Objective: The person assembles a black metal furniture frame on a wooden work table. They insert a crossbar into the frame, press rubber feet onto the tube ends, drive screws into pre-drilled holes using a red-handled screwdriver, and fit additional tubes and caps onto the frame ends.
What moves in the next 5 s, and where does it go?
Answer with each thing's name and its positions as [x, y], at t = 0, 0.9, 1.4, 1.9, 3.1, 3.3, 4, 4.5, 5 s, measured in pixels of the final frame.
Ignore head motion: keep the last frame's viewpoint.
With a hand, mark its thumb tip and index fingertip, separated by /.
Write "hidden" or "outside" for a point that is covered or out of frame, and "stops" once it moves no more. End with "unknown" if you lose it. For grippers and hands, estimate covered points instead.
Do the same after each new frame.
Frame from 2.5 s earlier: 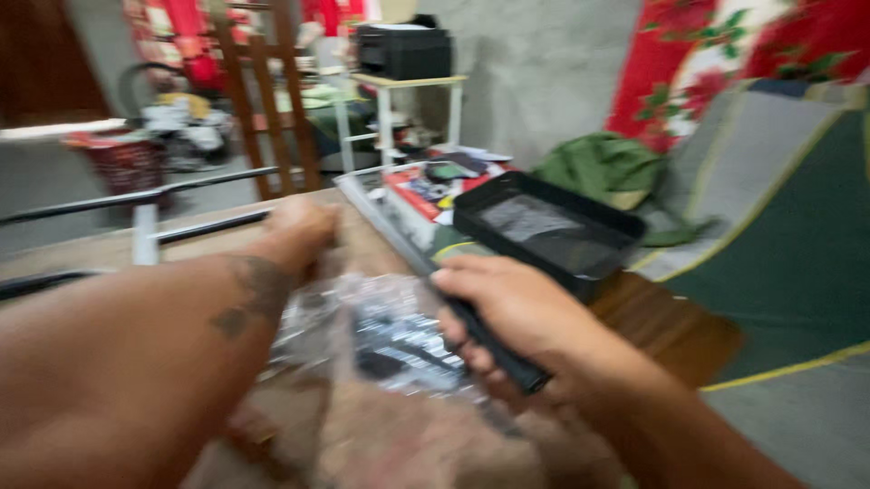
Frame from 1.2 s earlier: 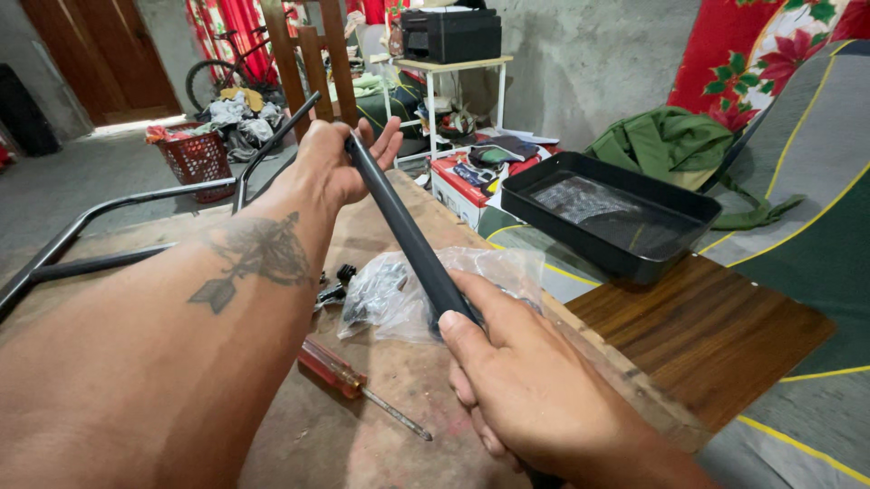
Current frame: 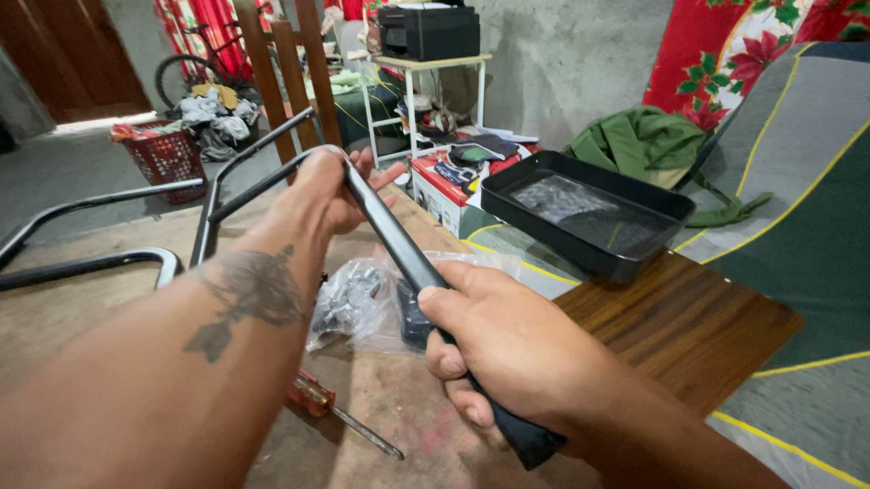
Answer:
black metal tube frame: [333, 153] [266, 196] [241, 188] [232, 196] [529, 107] [560, 121] [604, 154] [589, 163] [599, 178]
left hand: [348, 160]/[358, 153] [136, 192]/[153, 207] [157, 337]/[149, 361] [186, 408]/[140, 417] [505, 236]/[495, 252] [551, 223]/[531, 231] [607, 252]/[589, 231] [610, 293]/[577, 276] [619, 299]/[600, 294]
right hand: [423, 303]/[402, 294] [413, 317]/[433, 318] [403, 300]/[409, 266] [420, 318]/[423, 275] [700, 263]/[701, 233] [717, 265]/[714, 237] [731, 264]/[730, 242] [679, 271]/[688, 250] [711, 300]/[718, 281]

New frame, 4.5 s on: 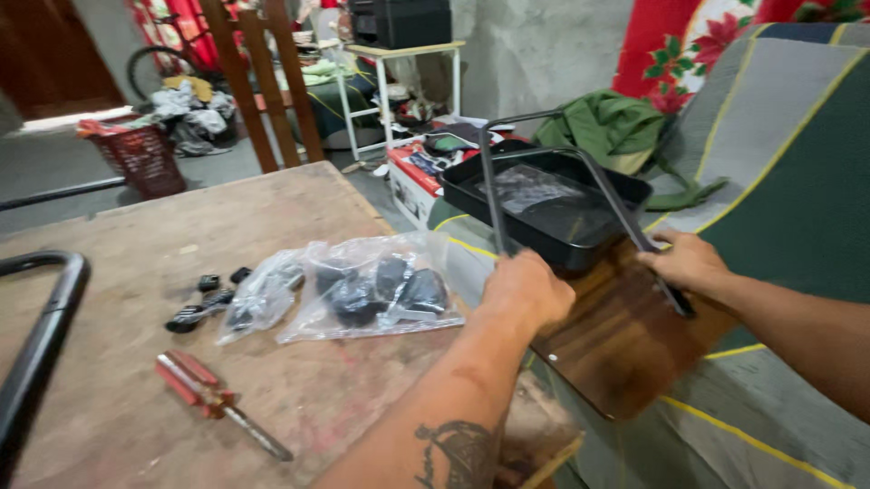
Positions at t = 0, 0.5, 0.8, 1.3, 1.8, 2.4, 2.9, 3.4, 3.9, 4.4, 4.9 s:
black metal tube frame: [544, 151] [556, 167] [552, 168] [537, 168] [347, 234] stops
black metal tube frame: [34, 261] [34, 261] [34, 261] [34, 261] [34, 261] [34, 261] [34, 261] [34, 261] [34, 261] [34, 261] outside
clear bag of caster wheels: [381, 289] [381, 289] [381, 289] [381, 289] [381, 289] [285, 326] [270, 393] stops
small clear bag of screws: [265, 295] [265, 295] [265, 295] [265, 295] [265, 295] [265, 295] [190, 322] [111, 375] stops
black ribbed plastic end plug: [215, 300] [215, 300] [215, 300] [215, 300] [215, 300] [215, 300] [215, 300] [215, 300] [242, 300] [265, 300] [220, 294]
left hand: [557, 282]/[528, 265] [564, 287]/[550, 283] [568, 291]/[554, 285] [529, 243]/[516, 215] [337, 259]/[351, 235] [196, 306]/[164, 275] [171, 329]/[140, 307] outside outside outside outside
right hand: [639, 257]/[650, 236] [672, 286]/[681, 267] [705, 276]/[709, 261] [618, 229]/[636, 185] [385, 260]/[363, 199] [321, 321]/[362, 260] [238, 341]/[234, 291] [245, 232]/[253, 220] [285, 289]/[279, 285] [249, 262]/[251, 248] [215, 314]/[217, 285]

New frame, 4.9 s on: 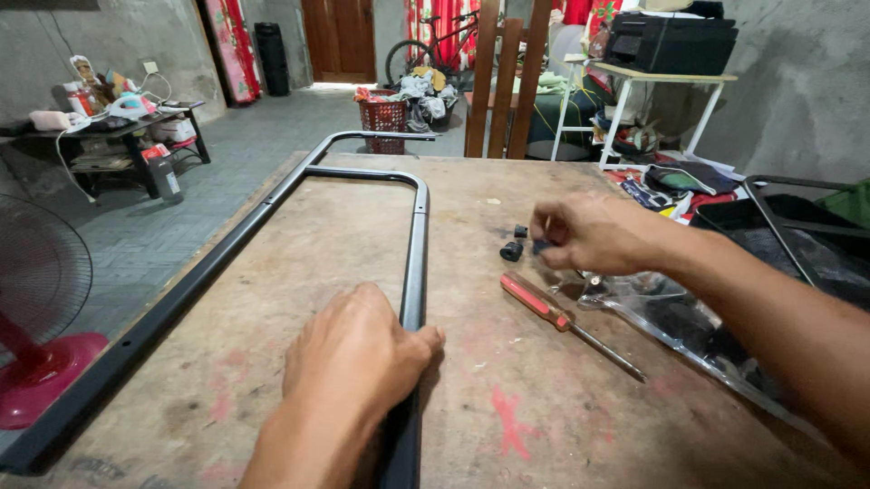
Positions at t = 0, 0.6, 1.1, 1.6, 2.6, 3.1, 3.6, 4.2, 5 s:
black metal tube frame: [363, 174] [362, 161] [370, 148] [328, 152] [328, 152] [323, 155] [327, 155] [346, 158] [345, 154]
black ribbed plastic end plug: [542, 247] [515, 260] [512, 306] [505, 311] [499, 304] [490, 303] [487, 290] stops
left hand: [430, 335]/[379, 334] [428, 237]/[436, 259] [441, 200]/[471, 212] [455, 205]/[467, 215] [448, 206]/[461, 215] [438, 207]/[453, 217] [430, 207]/[454, 210] [443, 213]/[454, 215] [436, 206]/[453, 212]
right hand: [544, 262]/[545, 239] [527, 266]/[508, 257] [501, 311]/[499, 282] [503, 328]/[499, 324] [509, 295]/[495, 313] [509, 294]/[492, 317] [503, 292]/[482, 298] [489, 294]/[472, 298] [496, 292]/[478, 307]

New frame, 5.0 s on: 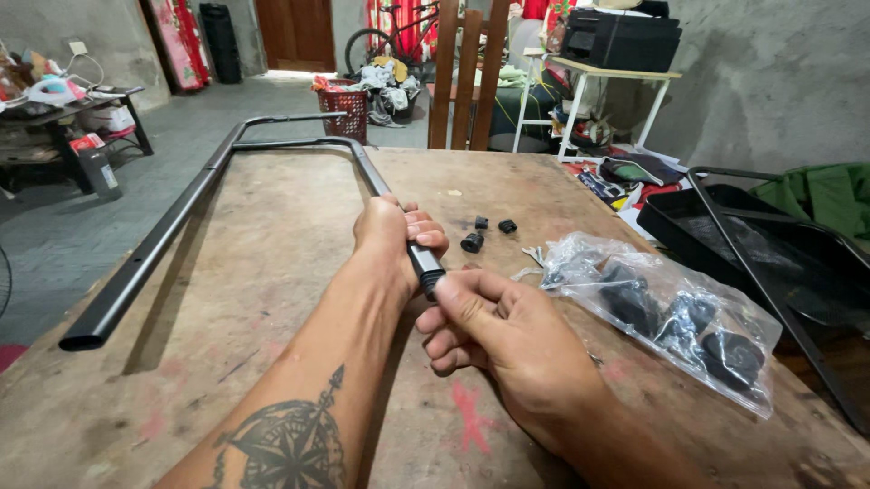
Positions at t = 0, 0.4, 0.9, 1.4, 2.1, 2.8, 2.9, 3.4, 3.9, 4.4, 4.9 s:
black metal tube frame: [296, 143] [292, 144] [290, 142] [270, 137] [276, 124] [285, 120] [291, 119] [287, 110] [280, 118] [279, 107] [278, 121]
black ribbed plastic end plug: [434, 283] [440, 257] [433, 156] [464, 50] outside [536, 21] outside outside outside outside outside
red-handled screwdriver: [475, 278] [475, 278] [475, 278] [475, 278] [475, 278] [475, 278] [543, 311] [612, 177] outside outside hidden
left hand: [390, 197]/[408, 204] [398, 190]/[410, 192] [407, 139]/[439, 156] [442, 116]/[439, 34] outside [521, 36]/[524, 14] [533, 14]/outside outside outside outside outside
right hand: [447, 285]/[430, 301] [445, 257]/[434, 235] [454, 148]/[407, 148] [491, 20]/[434, 48] outside [540, 286]/[561, 277] [531, 344]/[554, 322] [601, 219]/[584, 229] [616, 43]/[583, 101] [568, 115]/[551, 156] outside

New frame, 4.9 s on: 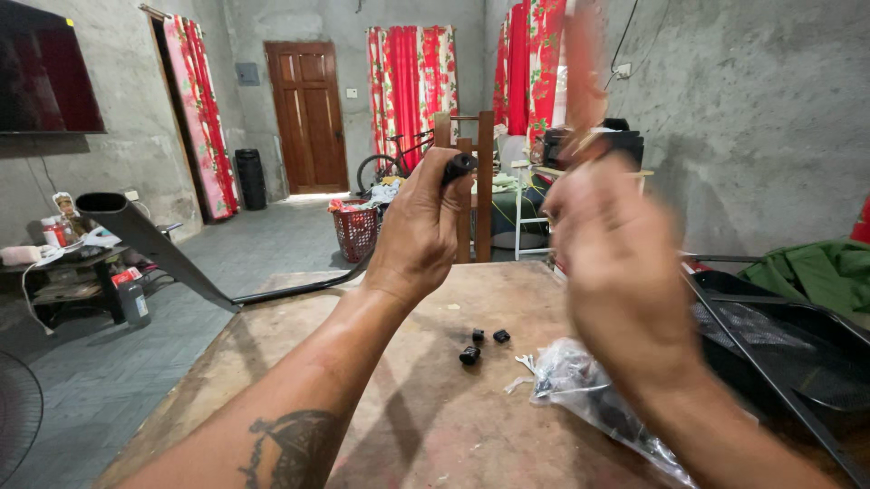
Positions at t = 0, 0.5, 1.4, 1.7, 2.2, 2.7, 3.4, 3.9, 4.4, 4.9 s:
black ribbed plastic end plug: [465, 163] [471, 167] [471, 166] [470, 155] [457, 156] [474, 158] [468, 176] [481, 198] [507, 318] [508, 357]
red-handled screwdriver: [586, 136] [531, 188] [518, 199] [583, 125] [506, 203] [555, 164] [652, 65] [574, 198] [529, 300] [530, 323]
left hand: [469, 172]/[463, 167] [467, 184]/[467, 171] [480, 171]/[462, 177] [479, 163]/[463, 172] [474, 158]/[467, 156] [469, 171]/[463, 162] [466, 189]/[459, 181] [473, 212]/[472, 189] [473, 321]/[469, 290] [440, 313]/[457, 269]
right hand: [565, 167]/[544, 203] [537, 226]/[523, 257] [526, 226]/[517, 255] [583, 170]/[555, 209] [497, 195]/[488, 220] [548, 185]/[530, 228] [622, 148]/[581, 175] [570, 222]/[544, 245] [520, 310]/[529, 341] [517, 348]/[528, 369]

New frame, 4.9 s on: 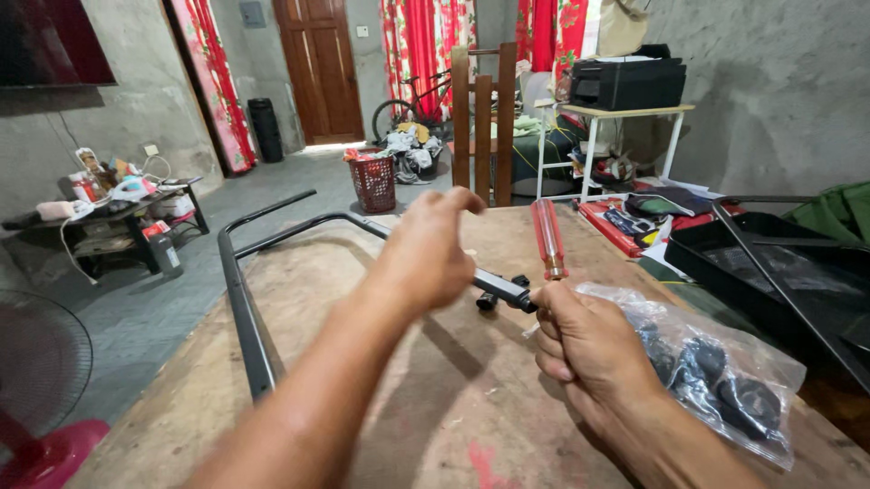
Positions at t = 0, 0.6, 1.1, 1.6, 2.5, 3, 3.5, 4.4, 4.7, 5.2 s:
black metal tube frame: [296, 228] [284, 221] [283, 251] [247, 269] [242, 257] [253, 257] [270, 254] [283, 237] stops
black ribbed plastic end plug: [527, 302] [516, 239] [486, 74] outside outside outside [478, 27] [482, 69] [481, 74] [482, 86]
red-handled screwdriver: [553, 265] [539, 203] [562, 68] outside hidden outside outside outside [628, 25] [695, 22]
left hand: [455, 257]/[473, 210] [480, 241]/[472, 231] [486, 97]/[464, 127] [484, 9]/[458, 62] [473, 2]/[450, 60] [487, 16]/[458, 69] [482, 43]/[466, 89] [490, 78]/[472, 102] [490, 82]/[472, 107] [490, 99]/[475, 115]
right hand: [537, 292]/[549, 313] [524, 228]/[533, 257] [574, 102]/[533, 135] [590, 38]/[559, 43] outside [600, 52]/[578, 97] outside/[662, 22] outside/[743, 6] [631, 145]/[599, 186] [608, 130]/[585, 167]

